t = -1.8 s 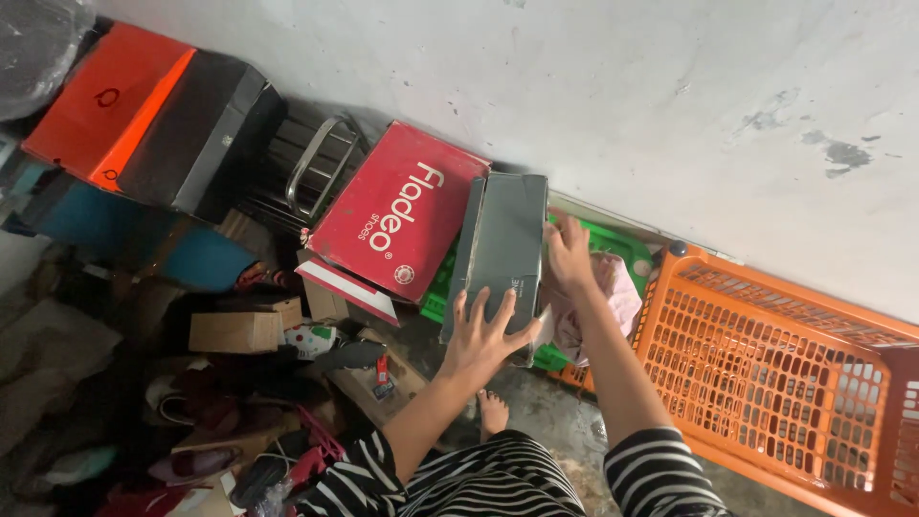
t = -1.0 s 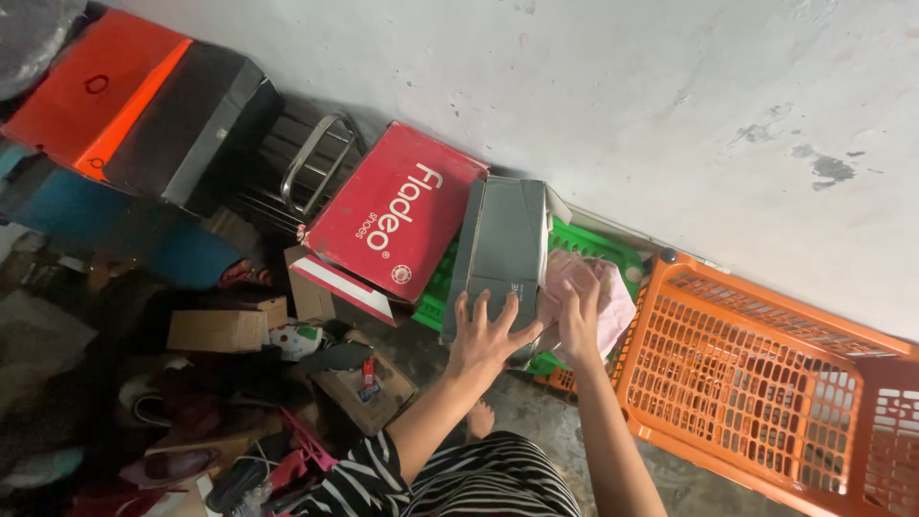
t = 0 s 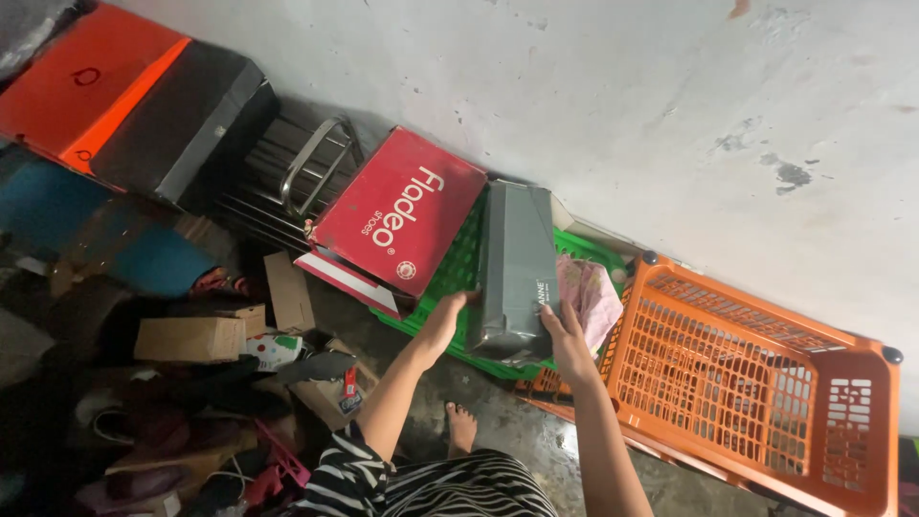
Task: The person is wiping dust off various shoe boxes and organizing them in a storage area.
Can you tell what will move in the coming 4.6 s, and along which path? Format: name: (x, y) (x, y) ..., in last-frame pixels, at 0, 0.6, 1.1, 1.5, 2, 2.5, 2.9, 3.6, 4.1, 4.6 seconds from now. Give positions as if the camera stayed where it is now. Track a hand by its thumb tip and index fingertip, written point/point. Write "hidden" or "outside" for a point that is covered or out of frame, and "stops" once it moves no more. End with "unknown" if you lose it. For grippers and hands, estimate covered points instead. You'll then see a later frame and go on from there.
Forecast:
grey-green Joanne shoe box: (514, 270) (516, 278) (522, 279) (531, 263) (332, 229) (226, 179) (266, 170) (281, 169) (296, 162) (296, 162)
left hand: (465, 297)/(477, 293) (510, 314)/(474, 291) (509, 307)/(477, 289) (486, 311)/(464, 270) (228, 316)/(229, 259) (162, 282)/(163, 277) (213, 233)/(202, 235) (262, 216)/(244, 229) (279, 225)/(277, 237) (256, 273)/(257, 258)
right hand: (546, 308)/(546, 296) (554, 322)/(540, 313) (561, 307)/(547, 302) (557, 328)/(542, 313) (384, 299)/(374, 273) (264, 231)/(275, 209) (276, 208)/(282, 198) (285, 203)/(302, 207) (289, 227)/(274, 235) (309, 249)/(284, 260)

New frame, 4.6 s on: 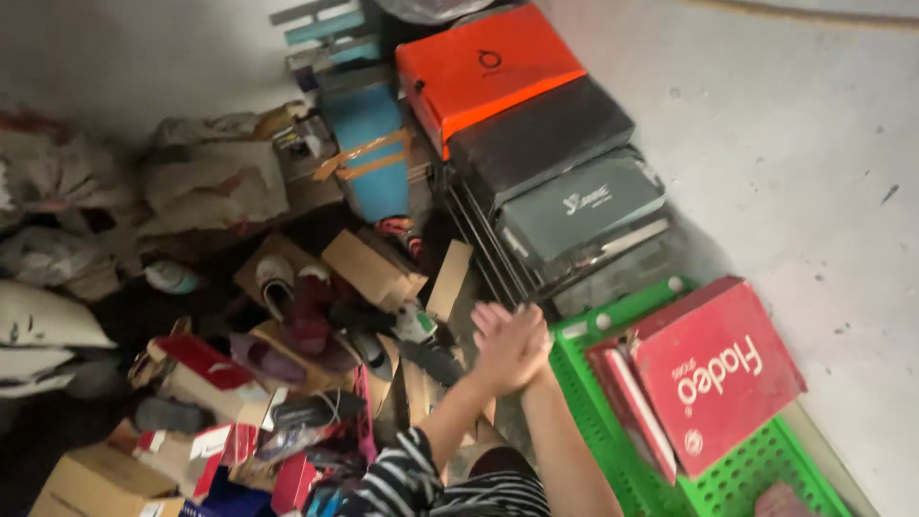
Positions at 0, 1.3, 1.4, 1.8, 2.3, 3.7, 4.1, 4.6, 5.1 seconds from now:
brown Girvi shoe box: (369, 270) (369, 270) (369, 270) (369, 270) (369, 270) (386, 366) (382, 388) (372, 383) (407, 305)
left hand: (513, 309)/(508, 293) (425, 490)/(424, 479) (421, 494)/(424, 483) (427, 478)/(424, 476) (413, 438)/(414, 437) (415, 427)/(423, 427) (424, 423)/(431, 434) (425, 418)/(403, 429) (412, 350)/(436, 333)
right hand: (540, 312)/(504, 301) (446, 479)/(439, 475) (441, 483)/(435, 478) (437, 468)/(441, 449) (390, 399)/(412, 358) (435, 371)/(434, 374) (477, 433)/(475, 429) (482, 433)/(475, 429) (478, 389)/(520, 346)

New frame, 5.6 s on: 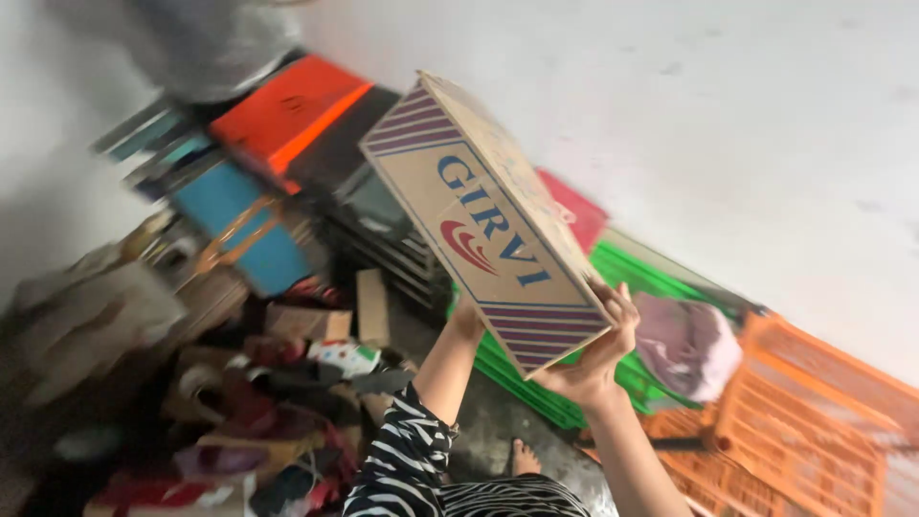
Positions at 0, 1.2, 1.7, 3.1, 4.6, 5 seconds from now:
pink cloth: (686, 345) (682, 285) (667, 303) (648, 273) (684, 244) (697, 240)
brown Girvi shoe box: (485, 230) (627, 249) (634, 255) (631, 240) (632, 238) (637, 250)
left hand: (464, 239)/(507, 225) (651, 304)/(614, 248) (611, 259)/(594, 223) (615, 267)/(597, 237) (633, 307)/(624, 269) (610, 307)/(626, 276)
right hand: (516, 345)/(606, 299) (663, 309)/(694, 289) (655, 331)/(672, 310) (676, 280)/(660, 276) (696, 275)/(693, 256) (734, 252)/(728, 231)

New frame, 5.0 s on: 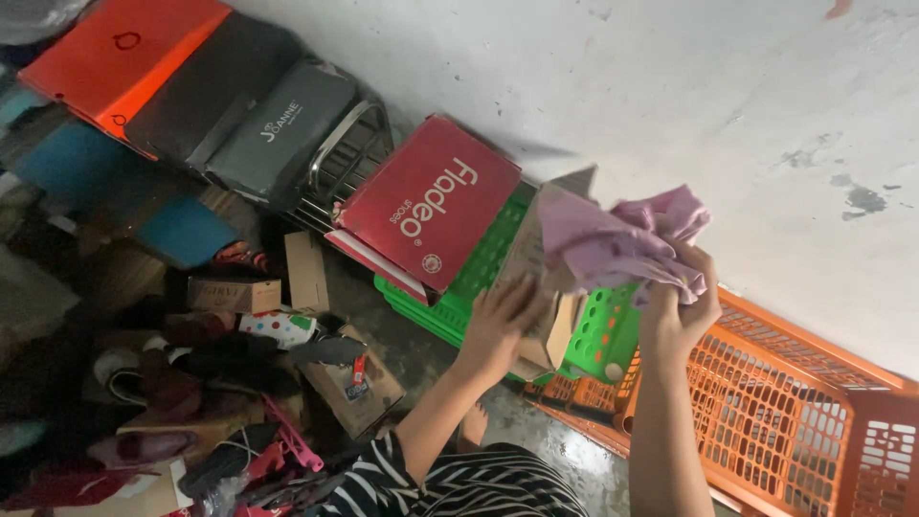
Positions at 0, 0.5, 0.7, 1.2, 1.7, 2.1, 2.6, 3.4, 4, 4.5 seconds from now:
pink cloth: (625, 244) (499, 279) (532, 190) (441, 314) (544, 192) (489, 264) (536, 197) (539, 196) (573, 316) (552, 209)
brown Girvi shoe box: (538, 280) (544, 274) (528, 295) (536, 274) (537, 298) (558, 277) (561, 286) (533, 273) (522, 244) (538, 263)
left hand: (518, 329)/(536, 292) (552, 396)/(546, 383) (547, 402)/(545, 392) (529, 420)/(538, 407) (514, 352)/(463, 301) (508, 347)/(511, 346) (546, 359)/(485, 307) (495, 314)/(482, 318) (479, 297)/(479, 294) (479, 296)/(488, 304)
right hand: (665, 274)/(660, 246) (520, 336)/(500, 304) (559, 241)/(553, 225) (518, 361)/(500, 338) (581, 217)/(579, 191) (482, 293)/(494, 282) (565, 229)/(578, 219) (580, 238)/(578, 220) (539, 344)/(526, 353) (535, 275)/(531, 265)

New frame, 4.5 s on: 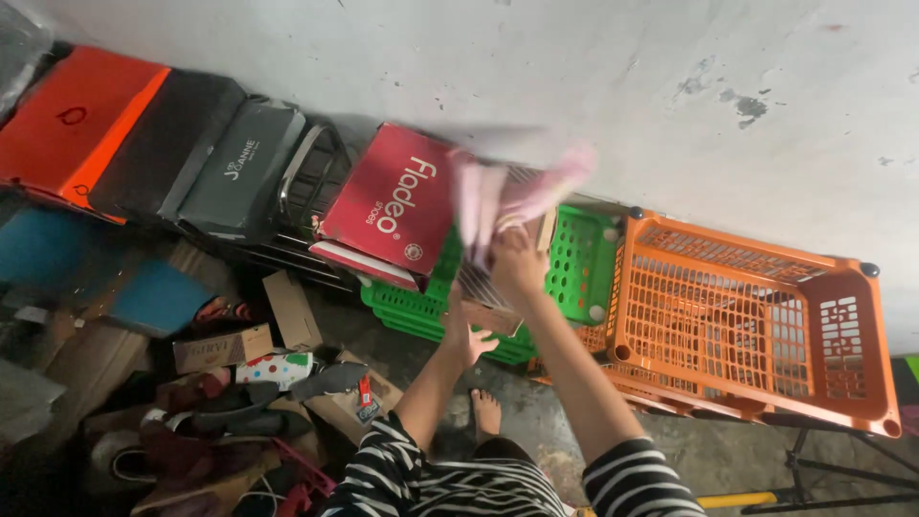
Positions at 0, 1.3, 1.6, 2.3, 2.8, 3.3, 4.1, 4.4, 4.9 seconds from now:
pink cloth: (510, 194) (527, 342) (520, 339) (519, 334) (480, 384) (425, 487) (401, 434) (389, 402) (367, 373)
brown Girvi shoe box: (507, 251) (518, 225) (527, 227) (548, 213) (634, 229) stops
brown Girvi shoe box: (223, 349) (223, 349) (223, 349) (223, 349) (223, 349) (223, 349) (223, 349) (223, 349) (239, 426)
left hand: (452, 287)/(465, 296) (485, 277)/(488, 281) (483, 272)/(487, 279) (492, 278)/(471, 281) (468, 363)/(464, 353) (406, 474)/(415, 460) (375, 493)/(383, 480) (353, 462)/(363, 457) (326, 388)/(329, 406)
right hand: (502, 259)/(498, 251) (544, 280)/(556, 266) (544, 280)/(556, 266) (560, 311)/(544, 307) (478, 356)/(469, 346) (419, 487)/(408, 453) (377, 412)/(384, 417) (370, 385)/(372, 391) (353, 356)/(358, 363)

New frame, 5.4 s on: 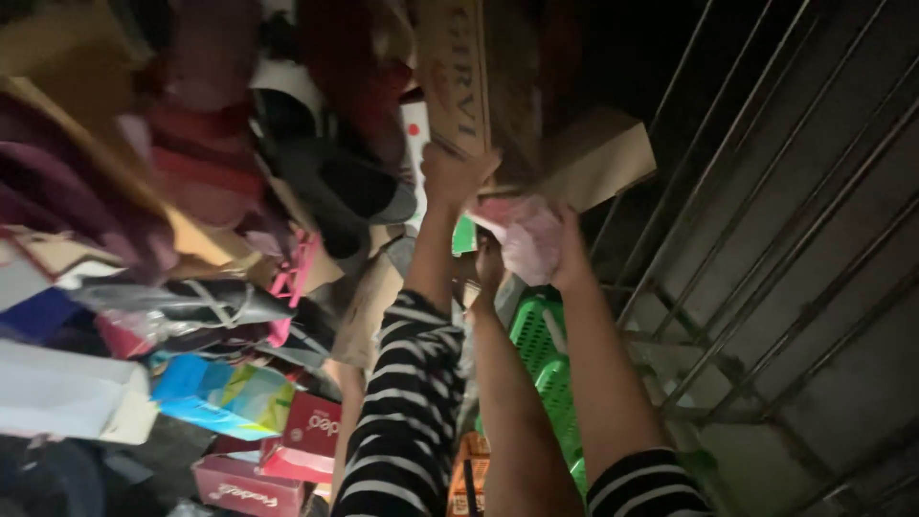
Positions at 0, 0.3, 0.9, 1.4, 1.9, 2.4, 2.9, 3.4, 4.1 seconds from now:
pink cloth: (526, 234) (557, 303) outside hidden outside hidden outside outside outside
brown Girvi shoe box: (474, 86) (523, 120) hidden hidden hidden outside outside outside outside
left hand: (492, 158)/(431, 154) (465, 238)/(440, 202) unknown
right hand: (564, 204)/(532, 206) (599, 232)/(557, 230) outside/(896, 450) unknown

